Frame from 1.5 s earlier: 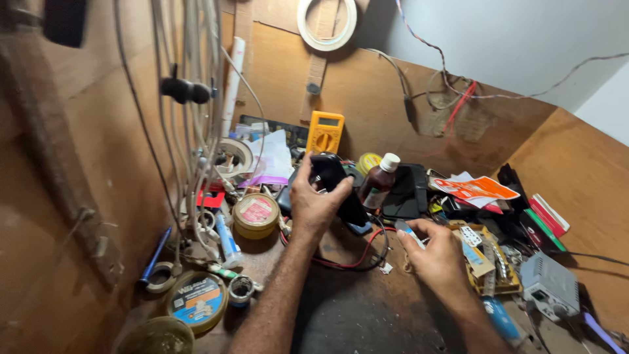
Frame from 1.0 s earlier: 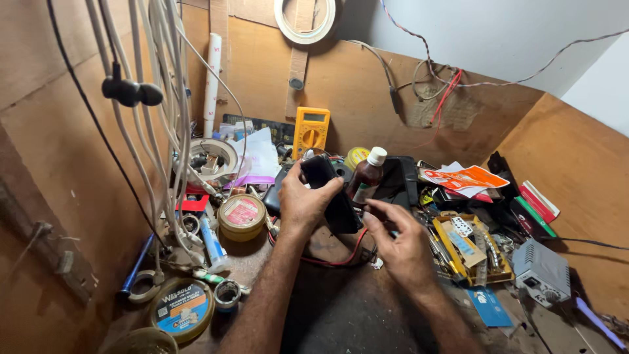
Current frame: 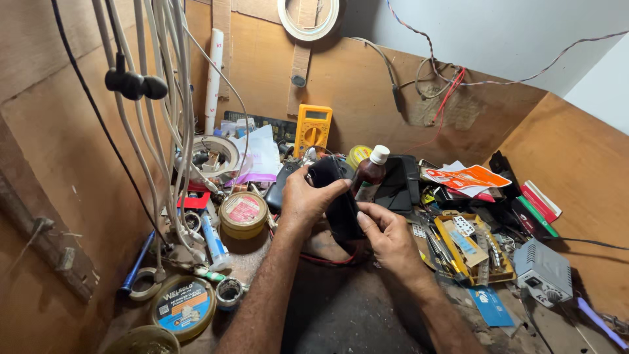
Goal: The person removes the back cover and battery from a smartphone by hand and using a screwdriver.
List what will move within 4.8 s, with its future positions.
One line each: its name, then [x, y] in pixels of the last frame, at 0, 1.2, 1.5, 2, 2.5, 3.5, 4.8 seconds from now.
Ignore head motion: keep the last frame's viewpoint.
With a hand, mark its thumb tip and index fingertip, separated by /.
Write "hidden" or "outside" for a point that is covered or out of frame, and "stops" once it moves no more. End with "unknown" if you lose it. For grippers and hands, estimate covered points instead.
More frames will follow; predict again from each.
black smartphone body with battery: [335, 200] [327, 206] [328, 210] [337, 203] [342, 195] [342, 196] [345, 204]
black phone back cover: hidden [333, 204] [335, 208] [342, 203] [345, 195] [345, 194] [358, 199]
left hand: [347, 182]/[330, 172] [303, 169]/[328, 170] [304, 173]/[324, 169] [324, 177]/[337, 178] [349, 207]/[346, 172] [350, 210]/[346, 174] [347, 215]/[344, 169]
right hand: [360, 217]/[350, 206] [351, 233]/[355, 213] [333, 247]/[346, 214] [348, 238]/[348, 211] [359, 226]/[351, 210] [365, 223]/[356, 211] [381, 214]/[367, 206]

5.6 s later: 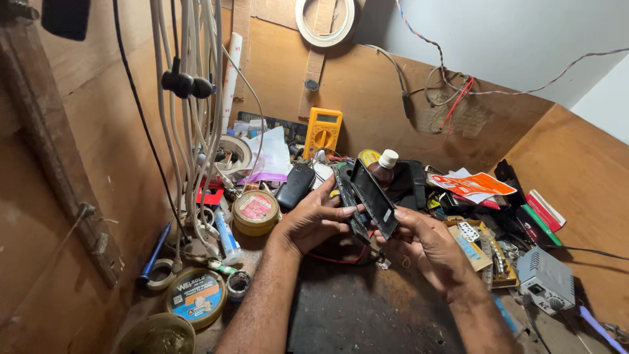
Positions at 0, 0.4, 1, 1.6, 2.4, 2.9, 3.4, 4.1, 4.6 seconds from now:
black smartphone body with battery: [351, 205] [342, 204] [337, 201] [336, 202] [337, 202] [336, 201] [336, 200] [329, 196] [322, 189]
black phone back cover: [374, 199] [379, 197] [382, 204] [383, 208] [383, 209] [383, 209] [383, 210] [416, 212] [388, 246]
left hand: [350, 215]/[350, 169] [322, 173]/[351, 179] [314, 174]/[344, 178] [312, 173]/[346, 178] [314, 173]/[346, 178] [314, 173]/[346, 177] [312, 172]/[343, 175] [305, 168]/[336, 167] [292, 167]/[324, 159]
right hand: [400, 210]/[381, 215] [408, 214]/[388, 216] [416, 228]/[388, 226] [420, 233]/[389, 229] [420, 234]/[391, 233] [419, 234]/[388, 232] [422, 235]/[390, 231] [460, 242]/[421, 229] [435, 261]/[394, 253]

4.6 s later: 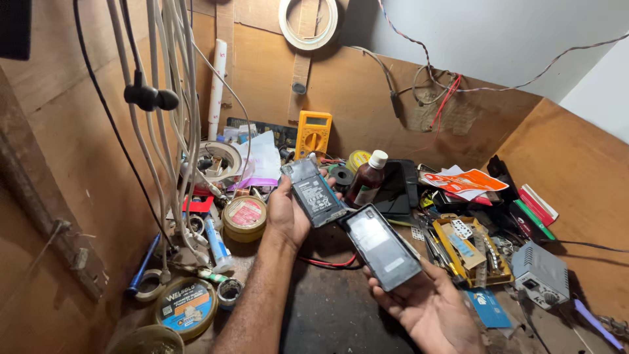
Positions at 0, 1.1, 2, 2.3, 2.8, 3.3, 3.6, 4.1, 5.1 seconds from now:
black smartphone body with battery: [313, 192] [318, 190] [313, 199] [318, 200] [321, 203] [301, 192] [297, 186] [322, 196] [325, 203]
black phone back cover: [379, 247] [353, 240] [361, 217] [354, 194] [350, 192] [352, 209] [350, 211] [355, 224] [353, 238]
left hand: [283, 171]/[315, 162] [289, 166]/[323, 162] [282, 174]/[315, 174] [287, 174]/[314, 175] [289, 173]/[321, 180] [269, 173]/[296, 168] [264, 168]/[292, 162] [294, 181]/[327, 178] [305, 185]/[338, 183]
right hand: [426, 261]/[386, 254] [391, 250]/[368, 246] [382, 240]/[375, 225] [381, 218]/[378, 205] [375, 211]/[378, 198] [378, 231]/[367, 230] [374, 232]/[364, 231] [371, 242]/[362, 232] [431, 257]/[434, 253]

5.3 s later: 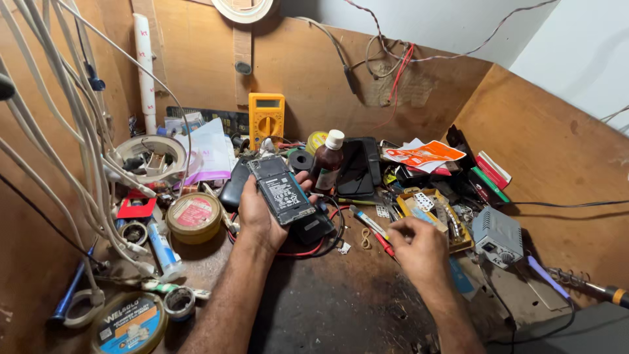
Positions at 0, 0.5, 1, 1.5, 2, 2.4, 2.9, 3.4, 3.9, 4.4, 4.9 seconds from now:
black smartphone body with battery: [281, 189] [268, 184] [273, 186] [298, 195] [299, 185] [277, 179] [259, 181] [286, 186] stops
small yellow screwdriver with black cap: [360, 203] [360, 203] [360, 203] [360, 203] [360, 203] [360, 203] [360, 203] [349, 199] [341, 197] [355, 185] [363, 183]
left hand: [254, 174]/[290, 166] [240, 167]/[279, 158] [246, 167]/[283, 161] [264, 175]/[308, 170] [271, 178]/[309, 170] [247, 170]/[300, 168] [228, 166]/[266, 153] [255, 168]/[297, 162] [257, 167]/[299, 158] [254, 169]/[296, 160] [258, 167]/[297, 163]
right hand: [390, 231]/[392, 225] [429, 214]/[431, 210] [426, 216]/[432, 215] [347, 217]/[347, 208] [269, 240]/[267, 226] [247, 233]/[249, 220] [362, 193]/[363, 188] [339, 203]/[344, 195] [342, 204]/[346, 194] [352, 189]/[356, 177] [373, 171]/[380, 146]

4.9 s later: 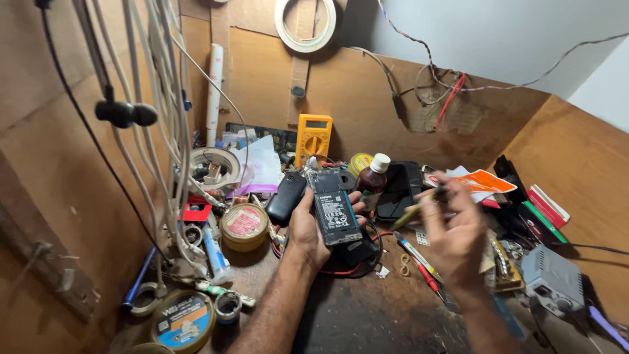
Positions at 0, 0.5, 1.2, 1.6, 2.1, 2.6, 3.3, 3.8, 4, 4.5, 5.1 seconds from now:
black smartphone body with battery: [333, 206] [327, 204] [326, 204] [325, 203] [319, 196] [323, 197] [324, 198] [324, 201] [324, 201] stops
small yellow screwdriver with black cap: [413, 211] [399, 238] [386, 210] [385, 214] [362, 201] [355, 202] [355, 205] [355, 203] [355, 204] [350, 205] [350, 209]
left hand: [307, 187]/[344, 186] [302, 189]/[338, 186] [301, 186]/[341, 181] [298, 185]/[336, 177] [291, 183]/[325, 171] [292, 184]/[334, 175] [292, 186]/[334, 177] [294, 187]/[337, 180] stops
right hand: [423, 201]/[432, 176] [406, 235]/[418, 212] [383, 212]/[415, 182] [381, 217]/[413, 189] [359, 205]/[385, 174] [352, 204]/[374, 174] [350, 207]/[372, 179] [342, 211]/[368, 178] [341, 213]/[365, 178] [336, 214]/[356, 180] [347, 213]/[363, 180]

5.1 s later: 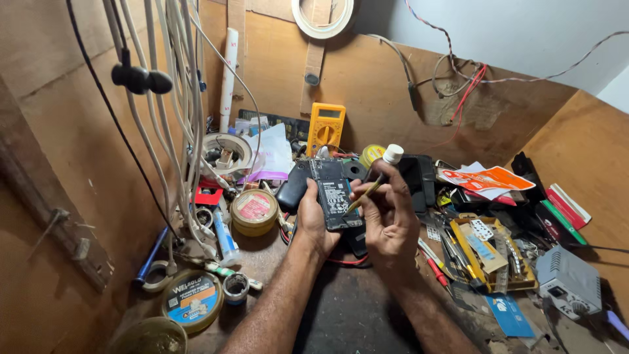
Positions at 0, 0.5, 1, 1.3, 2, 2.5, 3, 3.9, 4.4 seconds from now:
black smartphone body with battery: [335, 195] [339, 194] [338, 195] [337, 193] [319, 184] [319, 186] [320, 186] [334, 191] [333, 191]
small yellow screwdriver with black cap: [365, 196] [369, 195] [371, 195] [374, 195] [383, 199] [395, 199] [404, 199] [369, 203] [365, 205]
left hand: [307, 177]/[350, 173] [311, 181]/[348, 177] [309, 178]/[355, 177] [309, 178]/[358, 178] [289, 174]/[325, 164] [290, 175]/[326, 165] [292, 175]/[329, 165] [309, 175]/[346, 169] [307, 175]/[345, 171]
right hand: [361, 201]/[380, 168] [366, 193]/[384, 164] [373, 191]/[387, 161] [381, 188]/[399, 158] [377, 197]/[399, 168] [383, 198]/[385, 195] [399, 192]/[398, 193] [357, 209]/[387, 173] [353, 212]/[384, 178]

